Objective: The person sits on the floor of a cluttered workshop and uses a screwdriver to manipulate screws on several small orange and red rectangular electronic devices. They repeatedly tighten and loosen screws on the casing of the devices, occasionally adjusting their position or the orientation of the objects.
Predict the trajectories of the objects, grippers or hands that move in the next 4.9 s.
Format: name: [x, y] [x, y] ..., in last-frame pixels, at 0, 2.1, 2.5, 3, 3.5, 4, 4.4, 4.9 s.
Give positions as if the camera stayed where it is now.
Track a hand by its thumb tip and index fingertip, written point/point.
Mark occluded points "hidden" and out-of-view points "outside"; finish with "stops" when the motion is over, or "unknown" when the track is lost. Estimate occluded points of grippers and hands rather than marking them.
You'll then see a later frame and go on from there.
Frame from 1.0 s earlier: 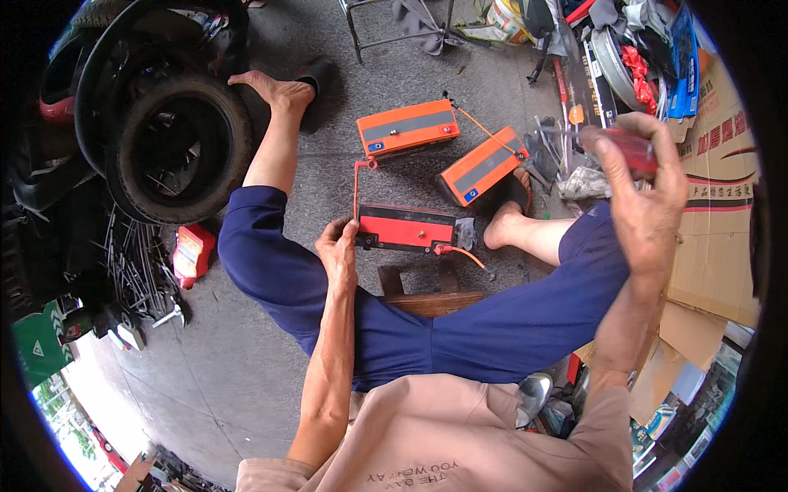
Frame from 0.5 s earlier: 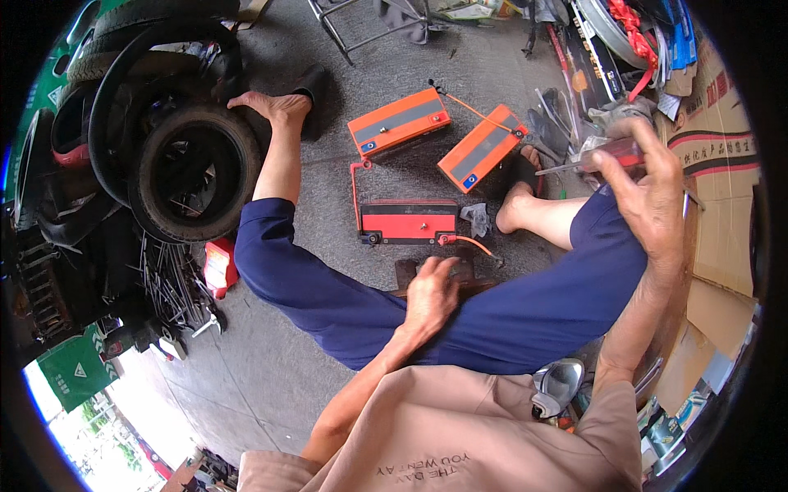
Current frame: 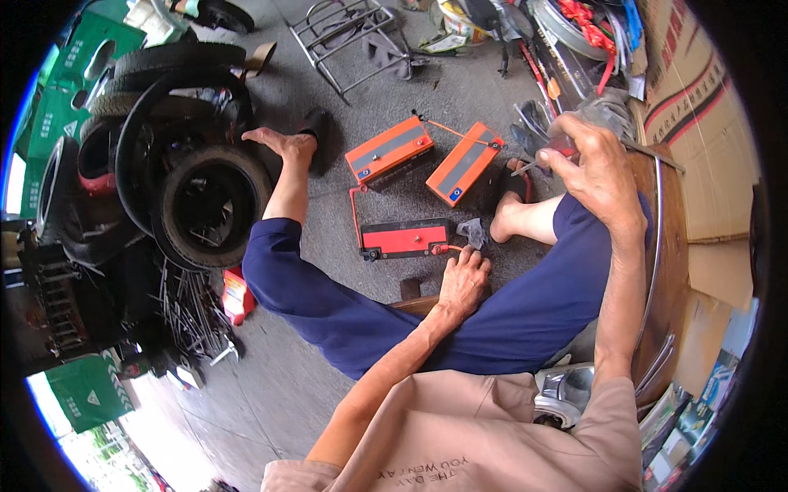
red-handled screwdriver: [550, 156] [533, 185] [537, 188] [497, 232] [488, 247] [478, 256] [483, 256] [447, 256]
short orange jumper cable: [453, 248] [468, 249] stops
left hand: [481, 279]/[484, 263] [449, 258]/[450, 225] [449, 264]/[449, 211] [454, 268]/[454, 274] [439, 255]/[447, 263] stops
right hand: [551, 152]/[558, 136] [541, 187]/[547, 171] [541, 190]/[549, 176] [510, 238]/[522, 225] [501, 256]/[515, 240] [490, 265]/[502, 249] [493, 266]/[505, 250] [450, 284]/[452, 269]

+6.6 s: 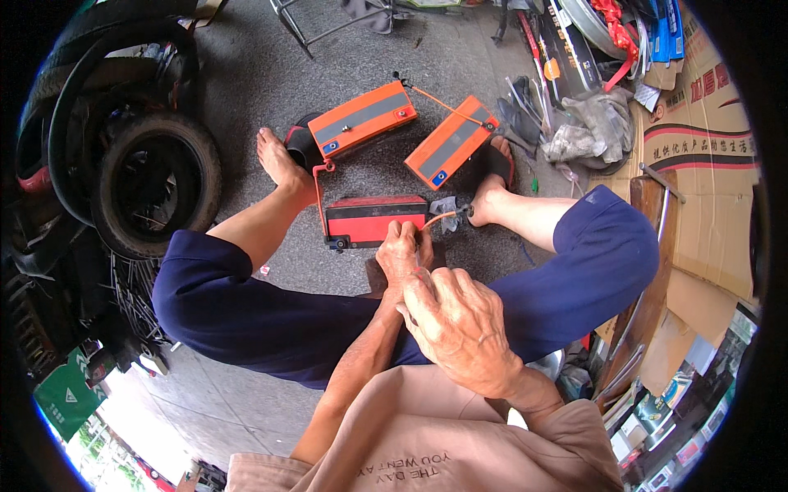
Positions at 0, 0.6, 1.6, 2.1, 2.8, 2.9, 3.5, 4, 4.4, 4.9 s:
red-handled screwdriver: hidden [417, 295] [419, 296] [418, 259] [412, 277] [412, 275] [416, 260] [420, 247] hidden hidden
short orange jumper cable: [443, 215] [429, 205] [427, 203] [428, 205] [431, 206] [430, 205] [428, 210] stops
left hand: [426, 229]/[414, 235] [420, 224]/[408, 233] [417, 223]/[407, 232] [423, 241]/[410, 238] [424, 241]/[413, 236] [424, 241]/[412, 237] [423, 244]/[411, 237] [421, 240]/[409, 236] [351, 234]/[339, 220] [232, 152]/[221, 136]
right hand: [414, 309]/[414, 281] [418, 300]/[417, 269] [414, 294]/[417, 274] [426, 297]/[419, 264] [400, 310]/[410, 289] [385, 319]/[404, 304] [407, 290]/[422, 300] [436, 263]/[447, 282] [569, 94]/[587, 121] [589, 79]/[587, 85]

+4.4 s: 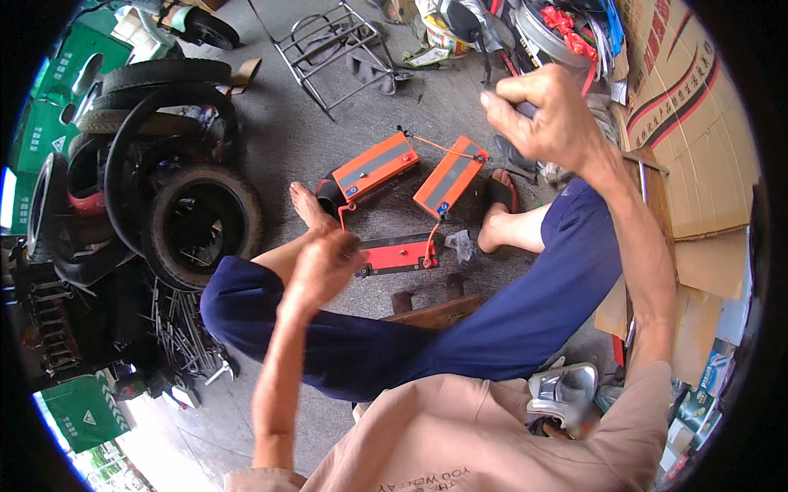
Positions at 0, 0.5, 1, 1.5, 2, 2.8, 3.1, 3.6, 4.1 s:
left hand: [366, 254]/[358, 245] [273, 193]/[263, 182] [285, 185]/[277, 182] [278, 200]/[270, 202] [298, 191]/[290, 189] [304, 199]/[299, 189] [302, 201]/[297, 193] [302, 200]/[297, 192] [379, 207]/[374, 193]
right hand: [484, 104]/[512, 119] [526, 90]/[532, 97] [530, 83]/[543, 93] [523, 93]/[541, 103] [516, 108]/[542, 122] [522, 146]/[547, 151] stops

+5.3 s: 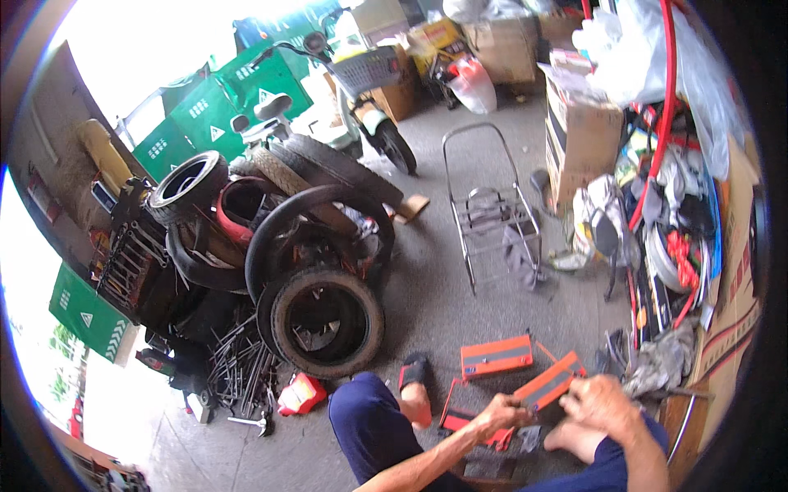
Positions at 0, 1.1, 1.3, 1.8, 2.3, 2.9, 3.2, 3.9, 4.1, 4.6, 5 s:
left hand: [526, 416]/[529, 413] [524, 390]/[535, 413] [531, 395]/[545, 406] [526, 400]/[527, 398] [539, 407]/[536, 408] [529, 419]/[531, 416] [526, 414]/[527, 413] [531, 413]/[532, 409] [527, 407]/[529, 409] stops
right hand: [562, 407]/[574, 401] [536, 417]/[532, 396] [537, 412]/[536, 395] [567, 399]/[563, 391] [532, 407]/[529, 400] [533, 421]/[536, 416] [531, 418]/[533, 413] [543, 417]/[544, 413] [526, 420]/[527, 415] stops

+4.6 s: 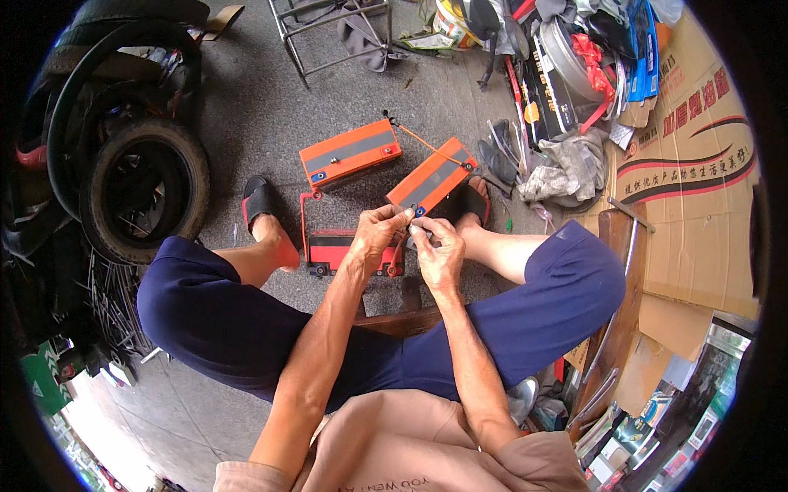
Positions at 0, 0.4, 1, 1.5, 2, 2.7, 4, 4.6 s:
short orange jumper cable: [398, 247] [400, 248] [400, 248] [401, 248] [400, 250] [400, 251] [423, 240] [415, 242]
left hand: [410, 210]/[409, 218] [410, 211]/[412, 214] [407, 212]/[411, 213] [406, 212]/[408, 214] [412, 222]/[414, 217] [417, 232]/[419, 223] [419, 222]/[409, 165] [415, 225]/[402, 174]
right hand: [414, 228]/[414, 222] [414, 226]/[414, 220] [420, 223]/[421, 217] [416, 223]/[417, 218] [421, 223]/[422, 218] [427, 223]/[429, 217] [430, 233]/[430, 227] [428, 232]/[428, 226]

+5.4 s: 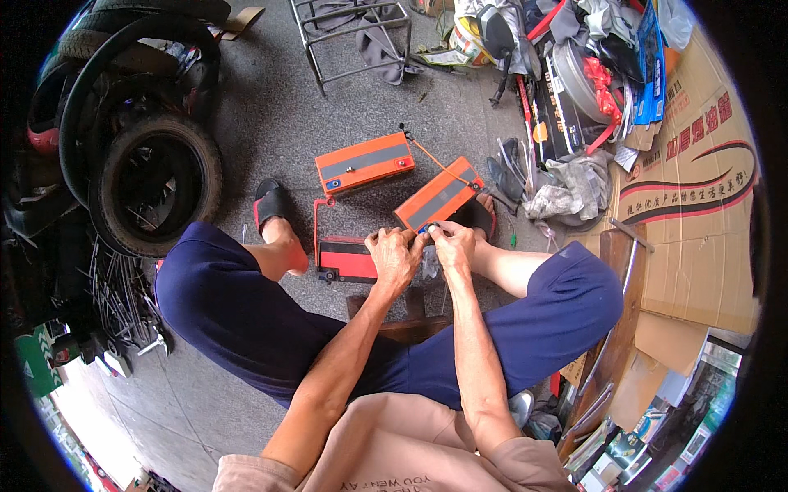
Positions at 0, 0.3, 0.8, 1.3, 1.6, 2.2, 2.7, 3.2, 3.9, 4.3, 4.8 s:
red-handled screwdriver: [445, 293] [448, 294] [439, 291] hidden hidden hidden hidden hidden hidden hidden [447, 277]
left hand: [426, 236]/[414, 239] [423, 237]/[414, 241] [407, 266]/[413, 240] [413, 265]/[412, 251] [424, 246]/[419, 240] [406, 274]/[411, 237] [402, 277]/[411, 234] [405, 273]/[416, 241] [424, 246]/[422, 241] stops

